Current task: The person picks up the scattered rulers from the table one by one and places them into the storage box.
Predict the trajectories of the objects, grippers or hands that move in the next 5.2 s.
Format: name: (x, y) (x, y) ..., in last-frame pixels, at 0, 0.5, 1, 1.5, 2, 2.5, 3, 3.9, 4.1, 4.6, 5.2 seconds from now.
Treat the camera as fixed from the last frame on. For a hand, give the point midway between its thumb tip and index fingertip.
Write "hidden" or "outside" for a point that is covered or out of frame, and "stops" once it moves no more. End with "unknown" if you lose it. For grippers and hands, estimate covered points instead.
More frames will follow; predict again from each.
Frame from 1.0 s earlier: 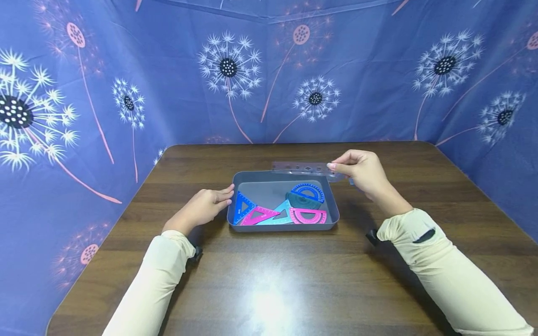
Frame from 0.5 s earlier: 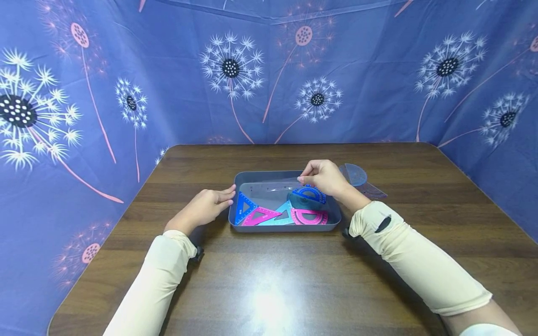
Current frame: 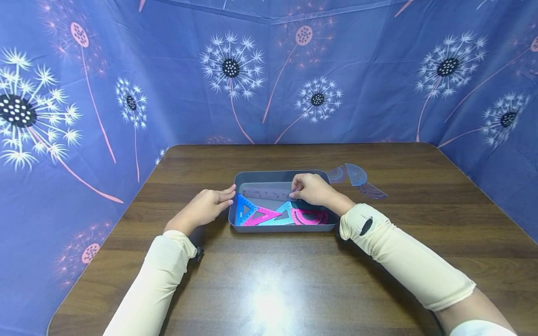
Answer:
translucent light blue protractor: (356, 175) (356, 175) (356, 175) (356, 175) (356, 175) (356, 175) (356, 175) (356, 175) (365, 181) (370, 185) (369, 185)
clear grayish protractor: (372, 190) (372, 190) (372, 190) (372, 190) (372, 190) (371, 191) (370, 191) (378, 197) (384, 199) stops
right hand: (297, 194) (293, 200) (291, 201) (293, 200) (313, 191) (365, 187) (378, 199) (381, 202) (388, 202) (391, 201) (392, 205)

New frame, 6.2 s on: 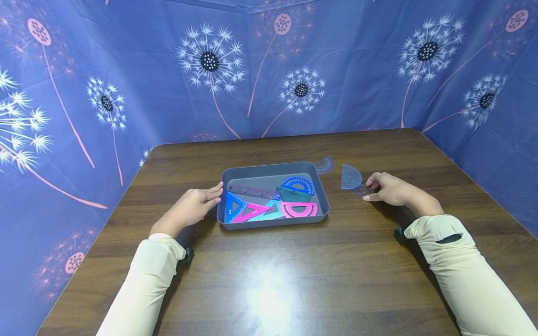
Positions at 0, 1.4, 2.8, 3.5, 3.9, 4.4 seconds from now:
translucent light blue protractor: (351, 177) (356, 186) (355, 189) (357, 190) (359, 181) (316, 169)
clear grayish protractor: (366, 190) (374, 198) (374, 203) stops
right hand: (373, 194) (379, 203) (358, 187) (359, 183) (365, 167) (335, 157)

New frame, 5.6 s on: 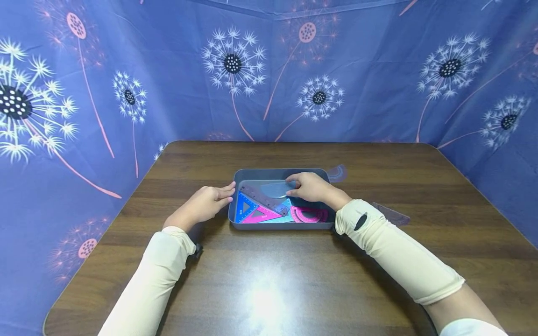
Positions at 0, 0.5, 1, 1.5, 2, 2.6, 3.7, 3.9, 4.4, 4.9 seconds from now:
right hand: (291, 187) (290, 190) (295, 191) (341, 188) (380, 203) (387, 213) (387, 213) (389, 213) (389, 211) (392, 201)

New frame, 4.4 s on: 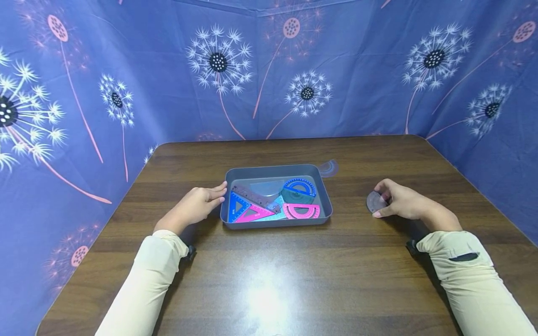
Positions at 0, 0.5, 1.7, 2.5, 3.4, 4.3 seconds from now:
clear grayish protractor: (378, 203) (381, 202) (372, 179) (328, 169) (305, 196) (304, 204)
right hand: (381, 204) (383, 194) (394, 169) (349, 160) (308, 183) (306, 200)

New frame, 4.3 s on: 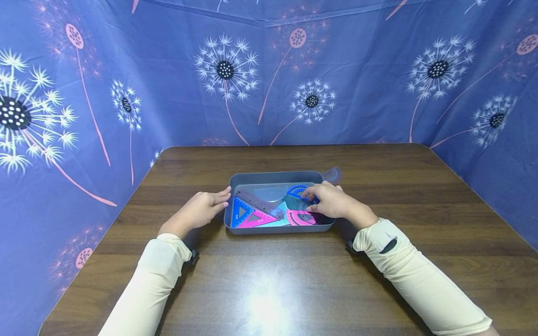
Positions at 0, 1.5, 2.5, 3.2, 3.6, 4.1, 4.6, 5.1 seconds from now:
right hand: (309, 206) (310, 202) (337, 159) (336, 170) stops

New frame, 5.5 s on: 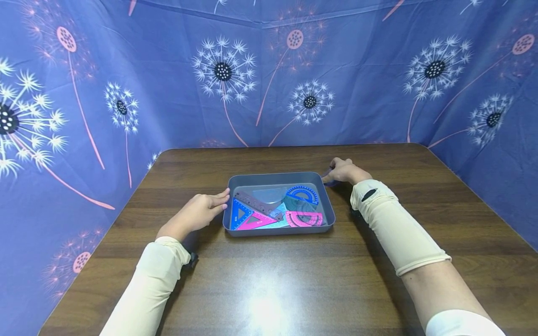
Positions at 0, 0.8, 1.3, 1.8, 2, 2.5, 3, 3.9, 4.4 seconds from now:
clear purplish protractor: (330, 179) (330, 179) (330, 179) (331, 181) (333, 182) (335, 183) (343, 179) (314, 180) (293, 205)
right hand: (332, 174) (331, 173) (334, 175) (336, 176) (336, 176) (345, 176) (364, 170) (340, 172) (315, 197)

